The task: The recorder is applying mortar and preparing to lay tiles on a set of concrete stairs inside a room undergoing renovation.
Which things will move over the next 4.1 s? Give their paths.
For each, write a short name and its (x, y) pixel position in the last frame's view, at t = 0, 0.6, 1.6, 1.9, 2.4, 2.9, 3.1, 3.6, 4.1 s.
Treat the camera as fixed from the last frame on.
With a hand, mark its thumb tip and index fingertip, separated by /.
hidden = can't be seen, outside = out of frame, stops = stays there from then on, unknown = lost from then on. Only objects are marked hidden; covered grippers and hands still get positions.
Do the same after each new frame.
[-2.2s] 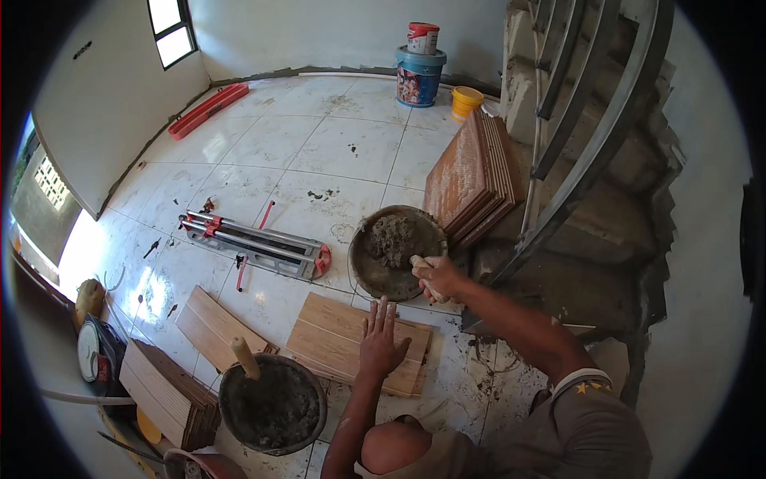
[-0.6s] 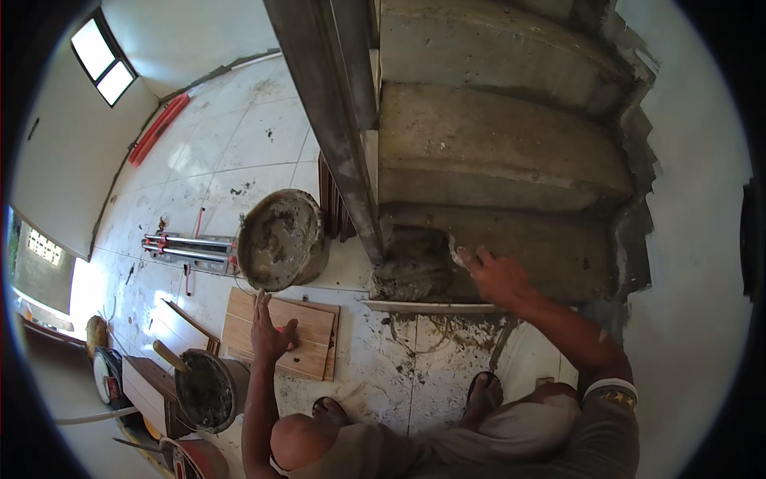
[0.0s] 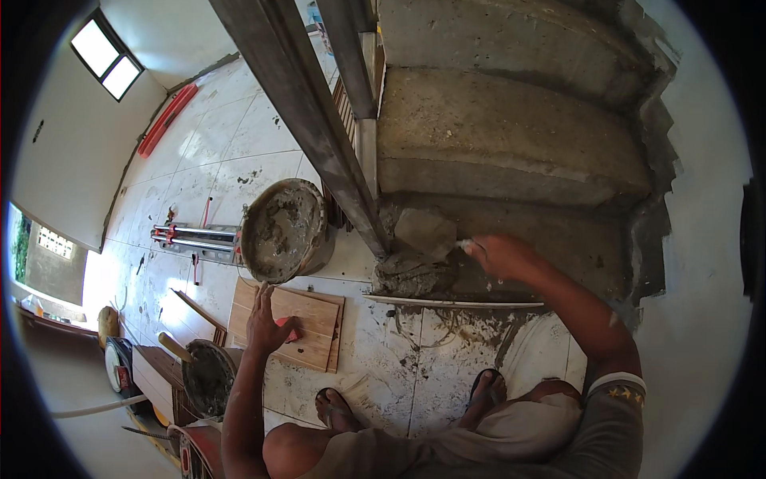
wooden-handled steel trowel: (448, 241) (468, 271) (297, 246) (294, 247) (294, 243) (293, 242) (293, 239) (293, 242) (305, 261)
left hand: (293, 319)/(270, 287) (294, 318)/(271, 285) (315, 307)/(290, 284) stops
right hand: (468, 250)/(482, 252) (501, 297)/(514, 278) (295, 248)/(309, 258) (290, 248)/(302, 259) (292, 244)/(302, 256) (296, 243)/(308, 254) (296, 241)/(309, 252) (295, 245)/(314, 253) (312, 266)/(331, 270)

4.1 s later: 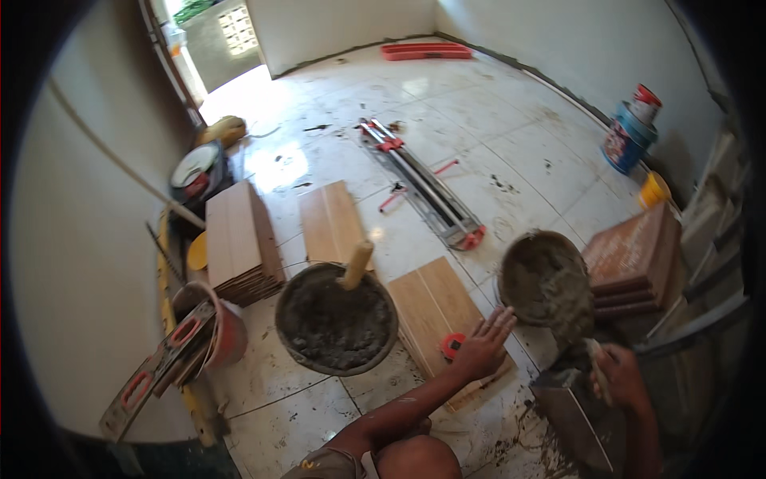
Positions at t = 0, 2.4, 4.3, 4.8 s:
wooden-handled steel trowel: (585, 339) (649, 406) (629, 443) (626, 416)
right hand: (599, 352)/(593, 361) (634, 441)/(648, 425) (632, 461)/(634, 460) (620, 438)/(638, 422)

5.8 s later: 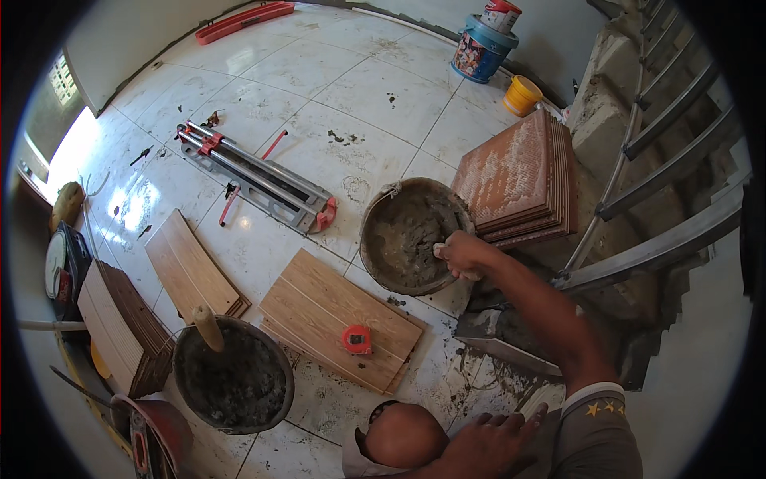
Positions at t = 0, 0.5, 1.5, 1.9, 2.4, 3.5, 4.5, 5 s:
wooden-handled steel trowel: (437, 247) (431, 251) (512, 305) (566, 375) (587, 305) (564, 290) (583, 334) (601, 338)
left hand: (527, 462)/(541, 406) (535, 463)/(543, 413) (524, 473)/(542, 427) (526, 461)/(533, 416) (492, 280)/(484, 276) (494, 255)/(487, 245) (494, 258)/(492, 253) (480, 234)/(474, 226)
right hand: (434, 253)/(446, 266) (434, 252)/(437, 270) (529, 316)/(515, 319) (587, 389)/(567, 383) (587, 335)/(591, 315) (565, 319)/(569, 301) (594, 347)/(590, 344) (612, 360)/(612, 350)

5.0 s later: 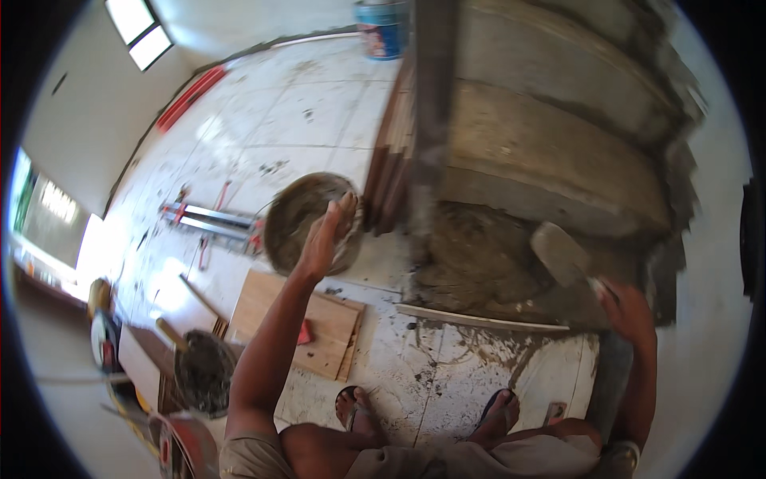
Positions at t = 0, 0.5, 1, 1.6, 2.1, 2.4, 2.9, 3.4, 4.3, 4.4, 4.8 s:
wooden-handled steel trowel: (577, 271) (369, 246) (329, 182) (344, 211) (339, 235) (335, 239) (329, 238) (342, 222) (347, 256) (364, 269) (484, 333)
left hand: (330, 205)/(348, 198) (266, 239)/(267, 241) (279, 255)/(292, 253) (278, 259)/(291, 253) (282, 259)/(294, 253) (283, 260)/(295, 254) (281, 262)/(292, 255) (284, 252)/(293, 246) (271, 260)/(285, 262) (269, 261)/(283, 264) (261, 259)/(274, 260)
right hand: (601, 297)/(601, 282) (419, 292)/(415, 261) (346, 187)/(351, 185) (354, 223)/(363, 217) (334, 237)/(350, 247) (329, 237)/(339, 248) (327, 239)/(335, 251) (350, 221)/(356, 230) (364, 269)/(368, 273) (384, 286)/(387, 285) (513, 355)/(500, 342)

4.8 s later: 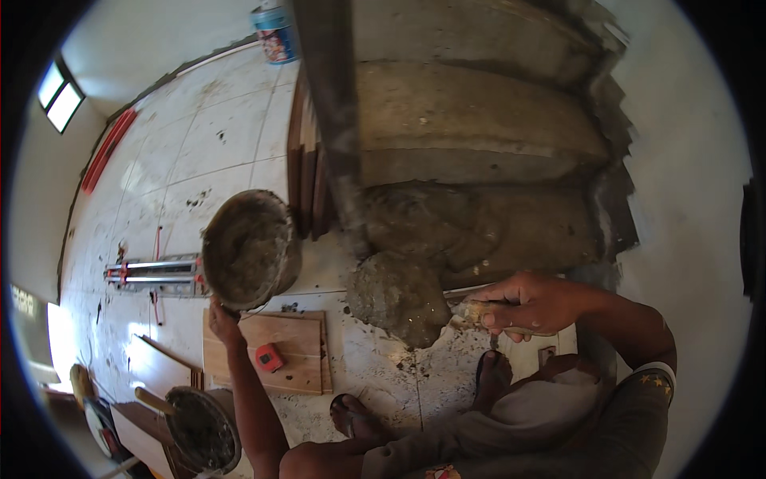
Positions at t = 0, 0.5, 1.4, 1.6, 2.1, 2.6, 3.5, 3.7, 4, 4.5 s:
wooden-handled steel trowel: (449, 308) (503, 252) (517, 257) (511, 263) (510, 256) (505, 257) (505, 199) (511, 197) (534, 223) (266, 228)
left hand: (210, 297)/(223, 294) (244, 307)/(212, 298) (451, 333)/(449, 310) (450, 327)/(446, 304) (445, 328)/(441, 302) (444, 326)/(441, 301) (435, 339)/(430, 315) (433, 344)/(426, 321) (414, 340)/(404, 321) (251, 310)/(262, 309)
right hand: (485, 322)/(468, 312) (529, 273)/(522, 248) (541, 281)/(536, 262) (540, 286)/(534, 267) (543, 284)/(536, 267) (539, 280)/(532, 261) (527, 227)/(526, 209) (533, 228)/(532, 210) (542, 238)/(539, 217) (311, 248)/(294, 225)

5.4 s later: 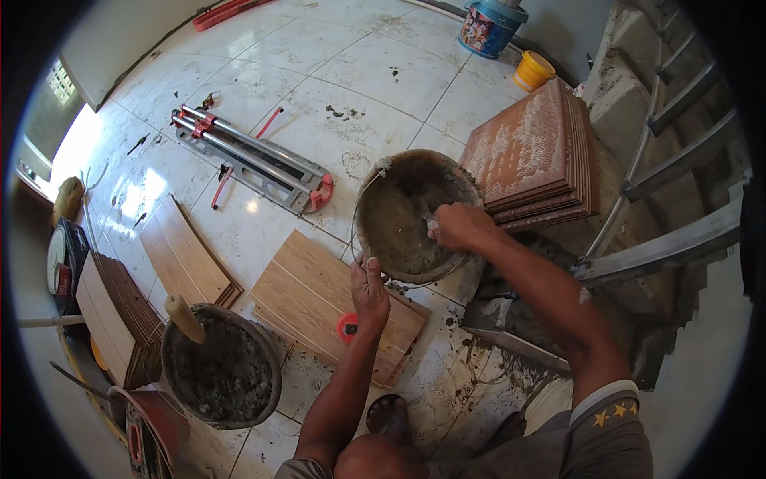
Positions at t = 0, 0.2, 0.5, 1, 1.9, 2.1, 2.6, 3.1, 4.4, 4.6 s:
wooden-handled steel trowel: (431, 222) (429, 226) (428, 237) (421, 253) (421, 248) (424, 247) (454, 246) (447, 246) (564, 371) (577, 380)
left hand: (373, 259)/(375, 249) (373, 261)/(374, 250) (373, 261)/(374, 250) (374, 261)/(378, 253) (370, 260)/(377, 259) (369, 260)/(376, 259) (366, 260)/(375, 260) (368, 258)/(374, 261) (344, 252)/(350, 247) (337, 248)/(337, 241)
right hand: (436, 234)/(447, 229) (429, 240)/(443, 238) (426, 251)/(442, 254) (413, 253)/(425, 270) (431, 240)/(421, 256) (434, 242)/(426, 259) (466, 253)/(461, 265) (455, 260)/(451, 264) (579, 396)/(562, 388) (586, 409)/(574, 399)

